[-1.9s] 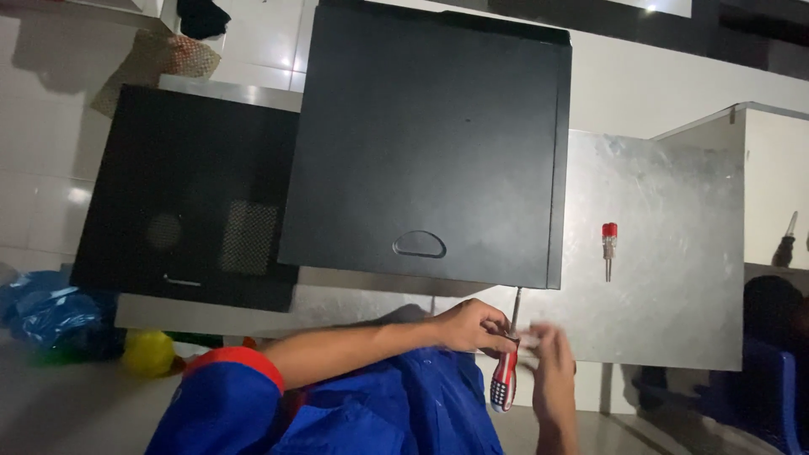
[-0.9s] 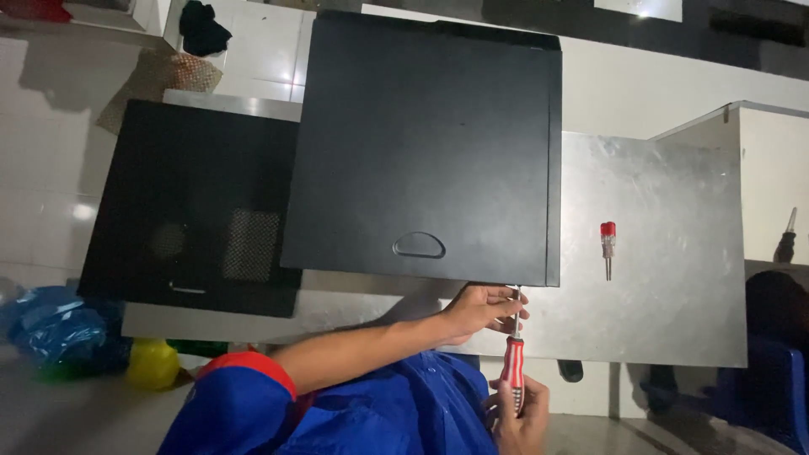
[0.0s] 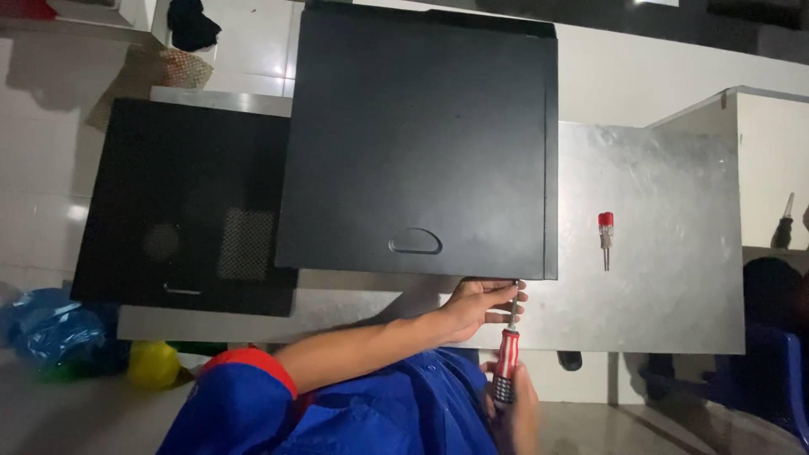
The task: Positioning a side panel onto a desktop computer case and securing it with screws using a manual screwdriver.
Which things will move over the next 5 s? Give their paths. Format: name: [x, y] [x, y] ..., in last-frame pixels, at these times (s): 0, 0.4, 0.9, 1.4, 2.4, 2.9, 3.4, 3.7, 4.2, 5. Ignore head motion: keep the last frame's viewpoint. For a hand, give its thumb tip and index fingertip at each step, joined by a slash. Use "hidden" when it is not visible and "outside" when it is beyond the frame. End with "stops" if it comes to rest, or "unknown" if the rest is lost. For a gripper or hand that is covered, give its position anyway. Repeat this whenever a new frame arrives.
left hand: [516, 289]/[525, 288] [516, 293]/[525, 289] [517, 299]/[528, 298] [518, 299]/[521, 297] [520, 296]/[525, 295] [518, 296]/[523, 293] [518, 294]/[528, 296] [519, 295]/[524, 296] [520, 296]/[522, 297] [519, 298]/[529, 305]
right hand: [521, 364]/[493, 356] [514, 369]/[501, 372] [492, 370]/[519, 366] [523, 364]/[499, 358] [494, 369]/[524, 369] [520, 361]/[500, 369] [522, 369]/[505, 374] [511, 371]/[520, 361] [520, 370]/[501, 388] [523, 364]/[503, 374]

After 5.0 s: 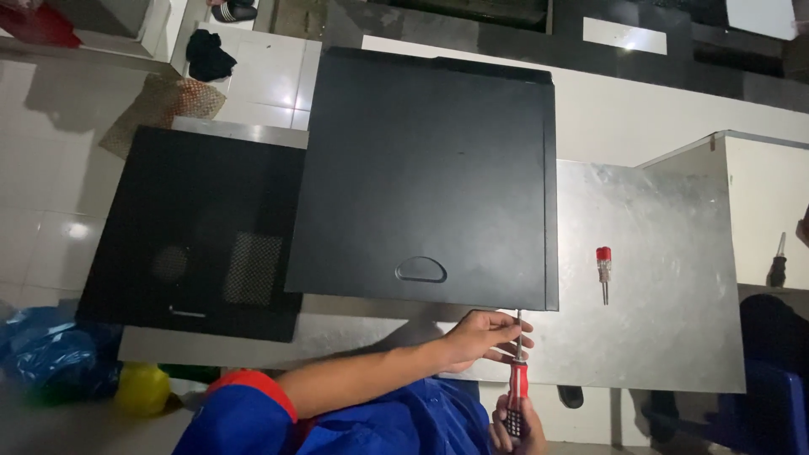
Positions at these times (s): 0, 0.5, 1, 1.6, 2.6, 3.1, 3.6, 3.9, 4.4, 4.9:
red and white flag-pattern screwdriver: [518, 375] [515, 371] [517, 372] [513, 371] [517, 374] [515, 372] [515, 366] [519, 366] [514, 375] [564, 301]
left hand: [521, 328]/[530, 335] [522, 328]/[527, 333] [525, 327]/[523, 330] [522, 325]/[530, 322] [523, 325]/[531, 318] [523, 325]/[529, 317] [519, 328]/[530, 318] [521, 329]/[531, 319] [506, 337]/[510, 333] [435, 325]/[437, 320]
right hand: [524, 396]/[503, 405] [498, 393]/[517, 394] [498, 395]/[530, 388] [514, 390]/[503, 391] [518, 392]/[519, 399] [514, 385]/[511, 391] [514, 367]/[504, 372] [519, 372]/[506, 370] [501, 353]/[508, 380] [552, 290]/[561, 289]

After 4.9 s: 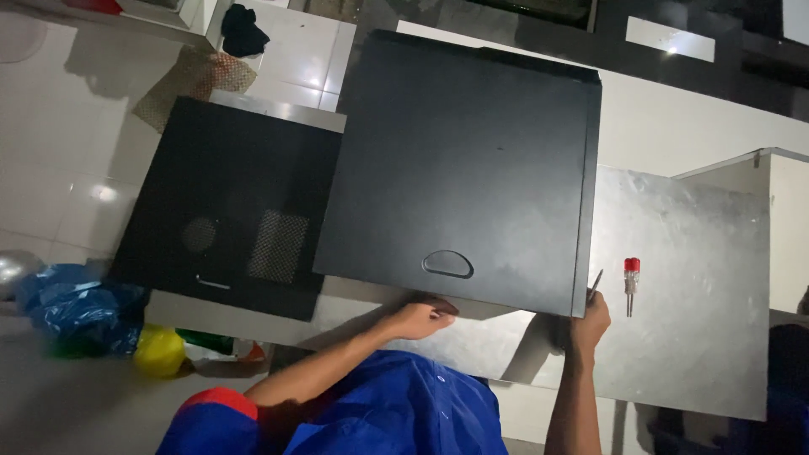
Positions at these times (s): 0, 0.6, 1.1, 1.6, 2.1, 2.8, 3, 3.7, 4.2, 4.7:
red and white flag-pattern screwdriver: [585, 307] [584, 302] [600, 310] [654, 345] [451, 327] [422, 328] [430, 326] [443, 320] stops
small silver screw: hidden hidden hidden hidden hidden [394, 306] [392, 306] [403, 296] [412, 293] [416, 292]
left hand: [453, 318]/[454, 313] [439, 316]/[437, 322] [440, 314]/[443, 315] [484, 358]/[499, 355] [409, 333]/[418, 324] [378, 300]/[388, 296] [387, 306]/[399, 302] [398, 301]/[405, 293] [408, 296]/[412, 289] [410, 292]/[416, 289]
right hand: [574, 295]/[583, 295] [578, 295]/[579, 295] [585, 298]/[592, 294] [608, 319]/[620, 309] [409, 336]/[415, 331] [409, 321]/[406, 325] [409, 322]/[409, 319] [424, 316]/[421, 303] [429, 314]/[428, 301] [422, 309]/[421, 309]

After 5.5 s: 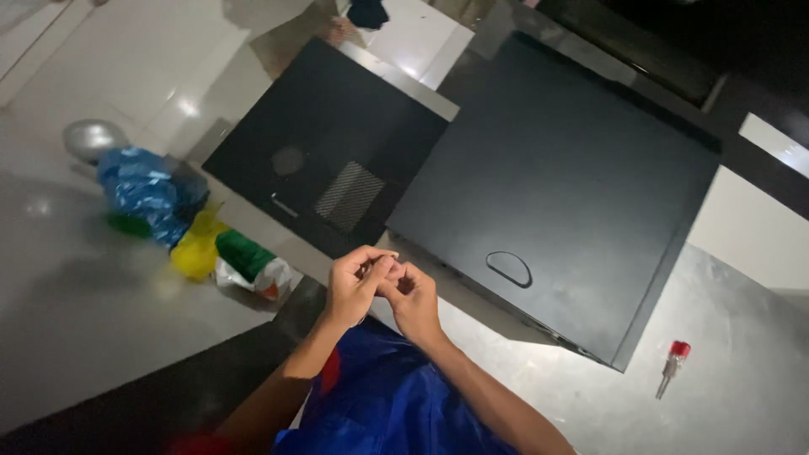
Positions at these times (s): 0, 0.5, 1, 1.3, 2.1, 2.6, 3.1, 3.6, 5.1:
red and white flag-pattern screwdriver: [370, 284] [364, 307] [364, 285] [365, 273] [366, 266] [367, 282] [377, 299] [380, 291] [369, 287]
small silver screw: [394, 257] [392, 259] hidden hidden hidden hidden hidden [401, 237] [401, 234]
left hand: [389, 255]/[395, 256] [387, 258]/[394, 263] [375, 236]/[379, 236] [369, 221]/[374, 222] [370, 214]/[373, 217] [377, 236]/[379, 237] [397, 249]/[398, 251] [399, 237]/[403, 238] [401, 241]/[407, 242]
right hand: [370, 279]/[380, 278] [369, 283]/[379, 287] [417, 232]/[406, 202] [401, 234]/[397, 190] [400, 236]/[388, 205] [391, 225]/[391, 204] [456, 241]/[447, 241] [376, 293]/[380, 297] [372, 279]/[366, 272]

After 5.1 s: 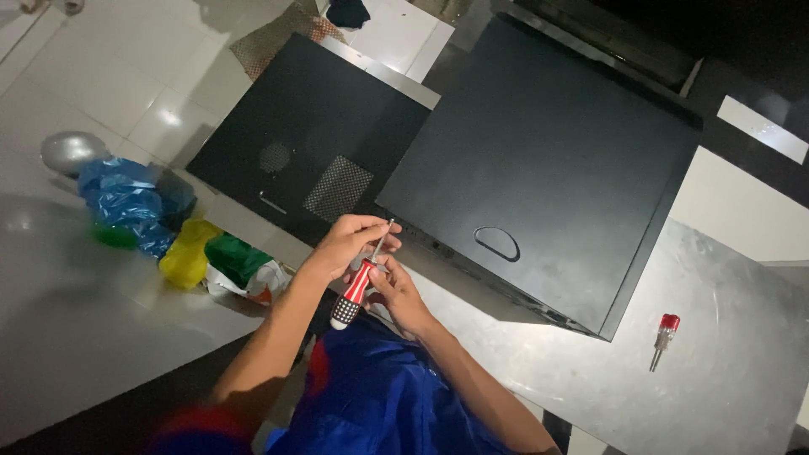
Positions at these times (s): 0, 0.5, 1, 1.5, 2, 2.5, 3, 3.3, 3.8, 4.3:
right hand: [366, 267]/[359, 261] [359, 266]/[363, 266] [355, 263]/[360, 253] [361, 263]/[364, 259] [360, 264]/[370, 259] [365, 258]/[369, 256] [369, 248]/[374, 257] [372, 249]/[371, 253] [363, 261]/[371, 259] [367, 252]/[368, 250]

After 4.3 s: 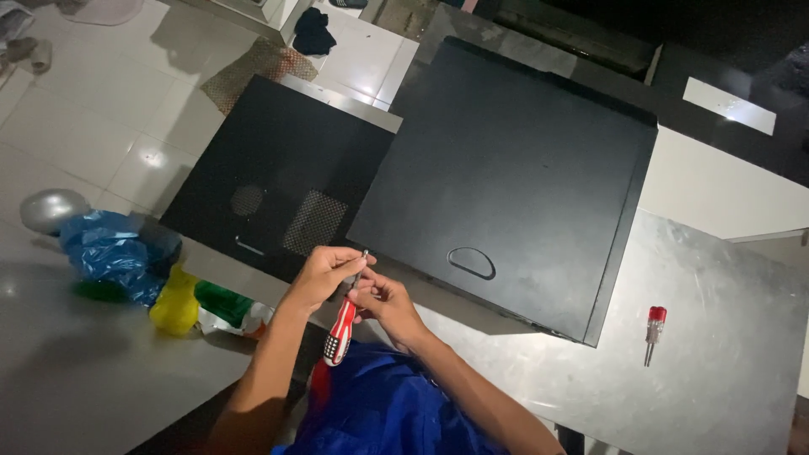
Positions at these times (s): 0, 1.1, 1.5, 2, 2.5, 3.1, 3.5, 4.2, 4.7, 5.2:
small silver screw: [365, 252] [366, 252] [367, 254] [367, 253] [366, 254] [365, 253] [367, 254] [365, 272] [367, 257] [367, 253]
left hand: [372, 262]/[377, 264] [345, 279]/[350, 284] [347, 328]/[348, 324] [357, 316]/[354, 318] [350, 303]/[347, 311] [343, 300]/[350, 298] [361, 313]/[349, 297] [355, 232]/[354, 222] [354, 236]/[352, 227] [351, 263]/[355, 264]
right hand: [344, 290]/[345, 287] [349, 283]/[351, 289] [351, 278]/[352, 287] [351, 274]/[355, 279] [353, 274]/[353, 277] [350, 269]/[351, 273] [353, 267]/[352, 273] [353, 284]/[354, 287] [358, 268]/[355, 273] [355, 263]/[351, 266]

